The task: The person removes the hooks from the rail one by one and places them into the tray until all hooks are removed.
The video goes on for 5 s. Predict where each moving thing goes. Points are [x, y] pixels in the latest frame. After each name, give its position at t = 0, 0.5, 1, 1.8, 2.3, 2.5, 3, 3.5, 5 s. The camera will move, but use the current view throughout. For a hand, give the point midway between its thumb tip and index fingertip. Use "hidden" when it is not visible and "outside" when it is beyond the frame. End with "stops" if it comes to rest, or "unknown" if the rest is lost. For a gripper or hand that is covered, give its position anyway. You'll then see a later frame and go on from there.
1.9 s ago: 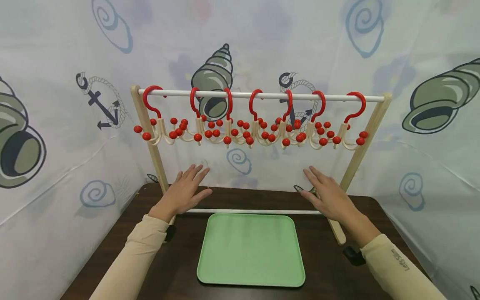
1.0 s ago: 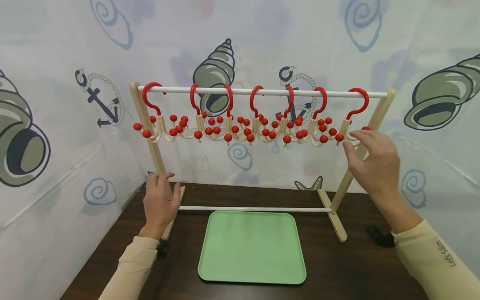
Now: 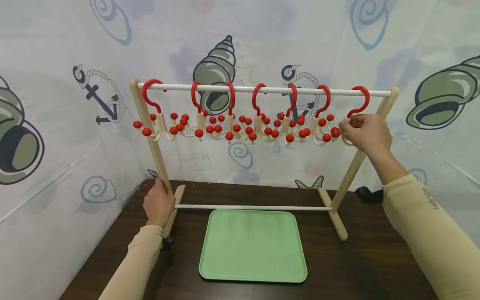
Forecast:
red and cream multi-prong hook: [347, 124] [359, 119] [372, 136] [296, 220] [288, 224] [285, 222] stops
right hand: [339, 121] [354, 116] [365, 136] [289, 218] [279, 222] [277, 220] [280, 222] [309, 197] [312, 116]

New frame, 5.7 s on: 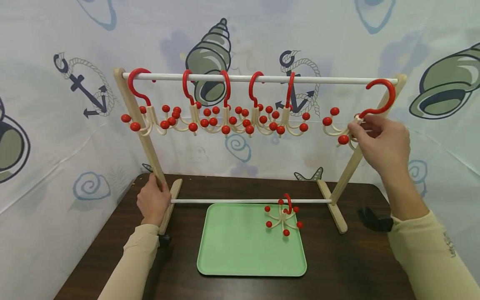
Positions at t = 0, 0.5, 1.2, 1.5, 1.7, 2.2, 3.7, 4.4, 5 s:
red and cream multi-prong hook: [356, 123] [329, 197] [304, 242] [297, 247] [294, 247] [289, 243] stops
right hand: [348, 121] [321, 198] [295, 242] [290, 243] [286, 242] [280, 239] [309, 168] [281, 105] [285, 107]

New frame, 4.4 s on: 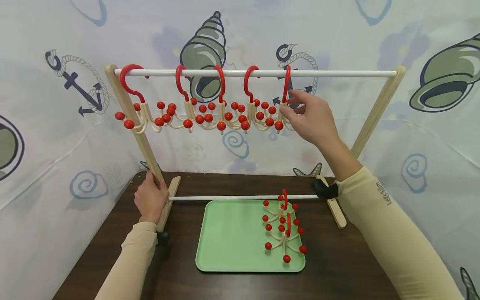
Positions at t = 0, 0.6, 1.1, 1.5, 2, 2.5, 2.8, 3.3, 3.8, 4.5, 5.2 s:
red and cream multi-prong hook: [283, 109] [289, 108] [307, 103] [323, 114] [278, 185] [254, 204] [257, 207] stops
right hand: [277, 101] [281, 102] [299, 99] [312, 112] [271, 181] [246, 201] [250, 204] [251, 204] [252, 207] [258, 176] [249, 99]

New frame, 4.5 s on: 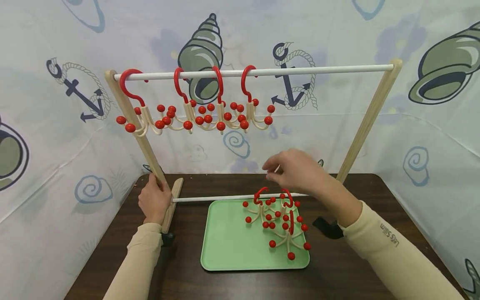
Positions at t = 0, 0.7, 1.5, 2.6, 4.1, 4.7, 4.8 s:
red and cream multi-prong hook: [250, 109] [250, 109] [257, 104] [286, 197] [264, 248] stops
right hand: [259, 174] [247, 99] [251, 100] [278, 193] [258, 243] stops

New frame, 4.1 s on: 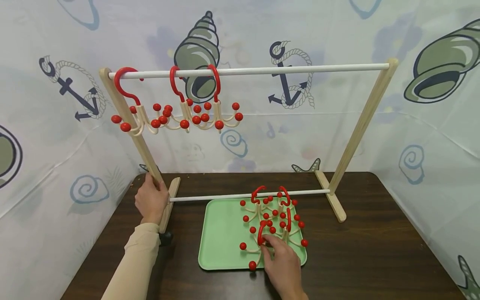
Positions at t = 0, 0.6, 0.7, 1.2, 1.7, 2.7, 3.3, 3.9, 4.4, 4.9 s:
red and cream multi-prong hook: [217, 109] [217, 109] [217, 109] [217, 109] [217, 109] [217, 109] [217, 109] [223, 105] [248, 111] [247, 159]
right hand: [256, 242] [258, 240] [259, 240] [268, 235] [268, 195] [215, 103] [211, 106] [217, 103] [242, 106] [240, 158]

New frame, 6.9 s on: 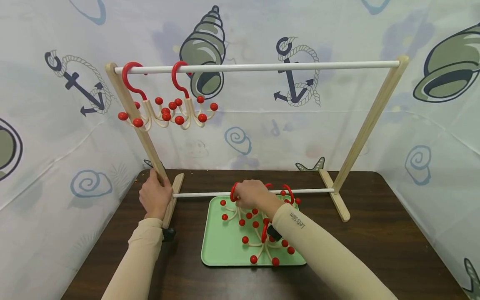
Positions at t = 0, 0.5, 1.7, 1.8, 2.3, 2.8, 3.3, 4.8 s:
red and cream multi-prong hook: [189, 105] [189, 105] [189, 105] [189, 105] [192, 105] [212, 99] [246, 103] [232, 245]
right hand: [230, 202] [234, 201] [189, 100] [185, 97] [182, 101] [203, 95] [234, 100] [225, 243]

